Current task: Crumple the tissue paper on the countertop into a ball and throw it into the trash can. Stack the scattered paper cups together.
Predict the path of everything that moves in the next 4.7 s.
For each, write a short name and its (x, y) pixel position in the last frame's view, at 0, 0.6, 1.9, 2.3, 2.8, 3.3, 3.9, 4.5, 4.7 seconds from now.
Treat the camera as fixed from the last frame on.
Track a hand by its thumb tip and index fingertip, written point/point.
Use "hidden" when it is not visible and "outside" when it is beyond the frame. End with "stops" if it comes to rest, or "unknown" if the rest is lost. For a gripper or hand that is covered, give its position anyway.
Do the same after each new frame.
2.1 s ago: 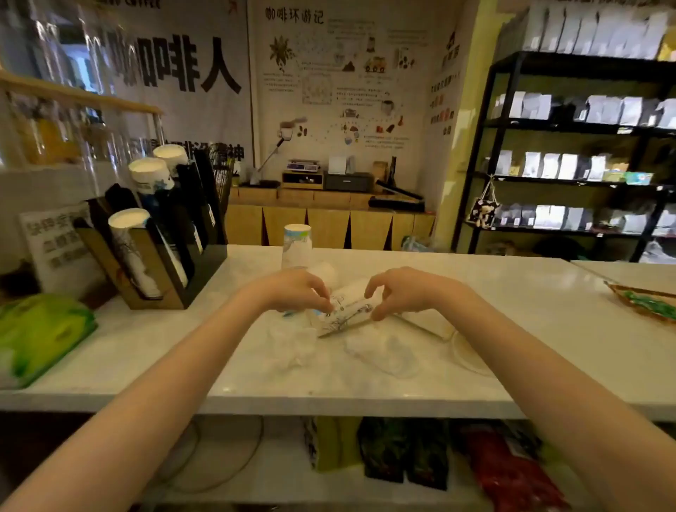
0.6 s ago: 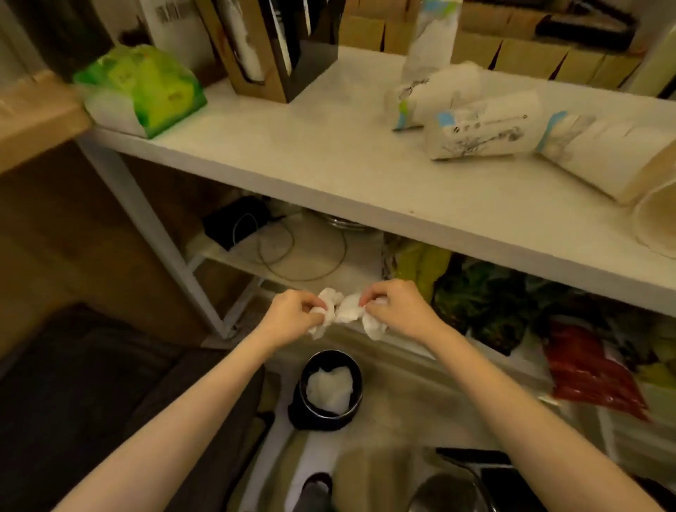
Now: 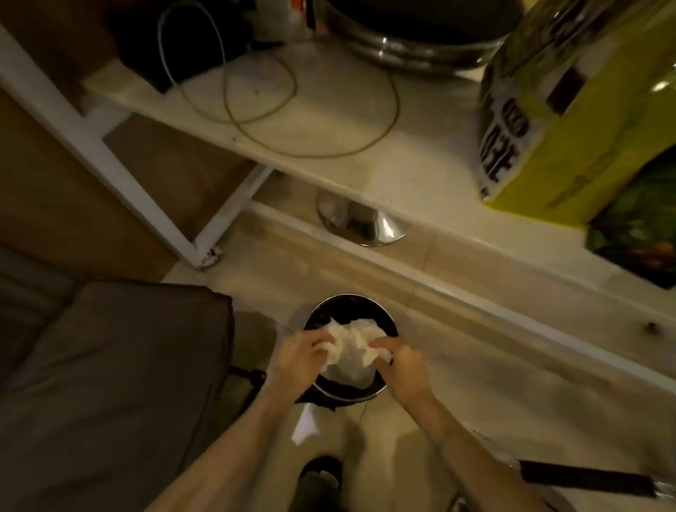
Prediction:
left hand: (325, 348)/(335, 338) (334, 363)/(330, 343) unknown

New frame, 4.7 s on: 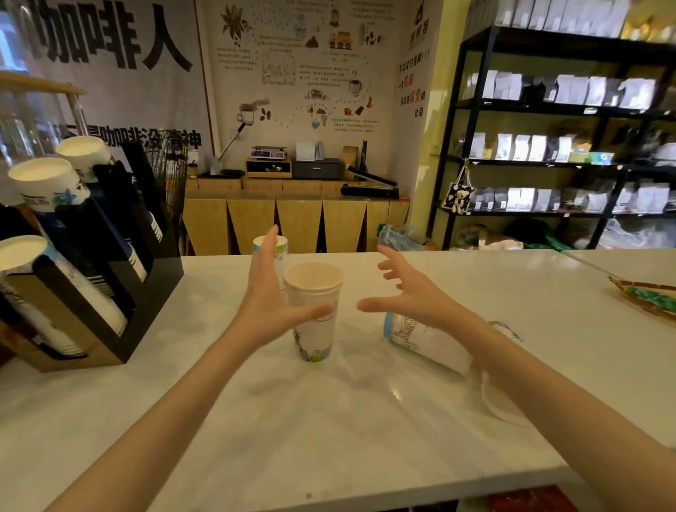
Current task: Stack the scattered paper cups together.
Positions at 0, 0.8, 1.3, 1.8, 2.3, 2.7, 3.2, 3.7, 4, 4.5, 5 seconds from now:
paper cup with green and blue base: (314, 317) (314, 317) (314, 317) (314, 317) (315, 320) (314, 323) (314, 324) (315, 322) (319, 250) (297, 179) (272, 224)
paper cup with blue base: (428, 341) (438, 336) (381, 217) (311, 248) (312, 273) hidden hidden hidden hidden hidden hidden
paper cup with green and blue base: (505, 380) (523, 376) (463, 307) (406, 218) (328, 224) (314, 247) (316, 266) hidden hidden hidden hidden
left hand: (338, 306)/(276, 224) (463, 375)/(469, 314) (404, 213)/(374, 167) (329, 248)/(283, 203) (331, 280)/(301, 245) (326, 287)/(299, 248) (330, 292)/(298, 245) (332, 286)/(330, 263) (315, 211)/(308, 195) (293, 210)/(273, 186) (293, 258)/(258, 237)
right hand: (354, 301)/(377, 244) (490, 334)/(509, 353) (441, 281)/(448, 287) (381, 217)/(396, 190) (351, 259)/(307, 235) (335, 304)/(297, 281) (320, 305)/(321, 228) (311, 354)/(313, 306) (324, 281)/(324, 254) (307, 155)/(320, 132) (261, 196)/(272, 166)

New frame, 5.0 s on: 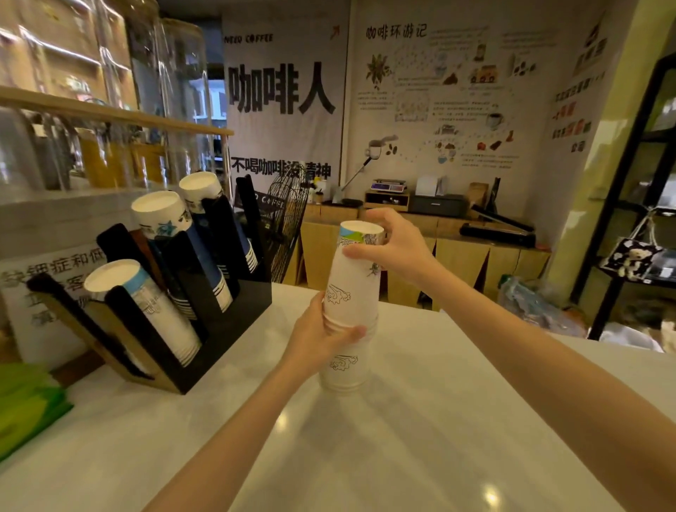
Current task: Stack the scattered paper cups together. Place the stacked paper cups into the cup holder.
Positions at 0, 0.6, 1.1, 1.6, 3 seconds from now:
paper cup with green and blue base: (354, 277) (348, 317) (348, 315) (340, 294) (79, 232)
short stack of paper cups: (346, 364) (346, 364) (347, 384) (326, 378) outside
left hand: (369, 324)/(337, 288) (361, 368)/(331, 331) (364, 368)/(333, 329) (350, 347)/(324, 308) (101, 291)/(106, 251)
right hand: (343, 245)/(365, 210) (334, 296)/(352, 268) (346, 342)/(368, 315) (332, 328)/(345, 313) (98, 241)/(132, 246)

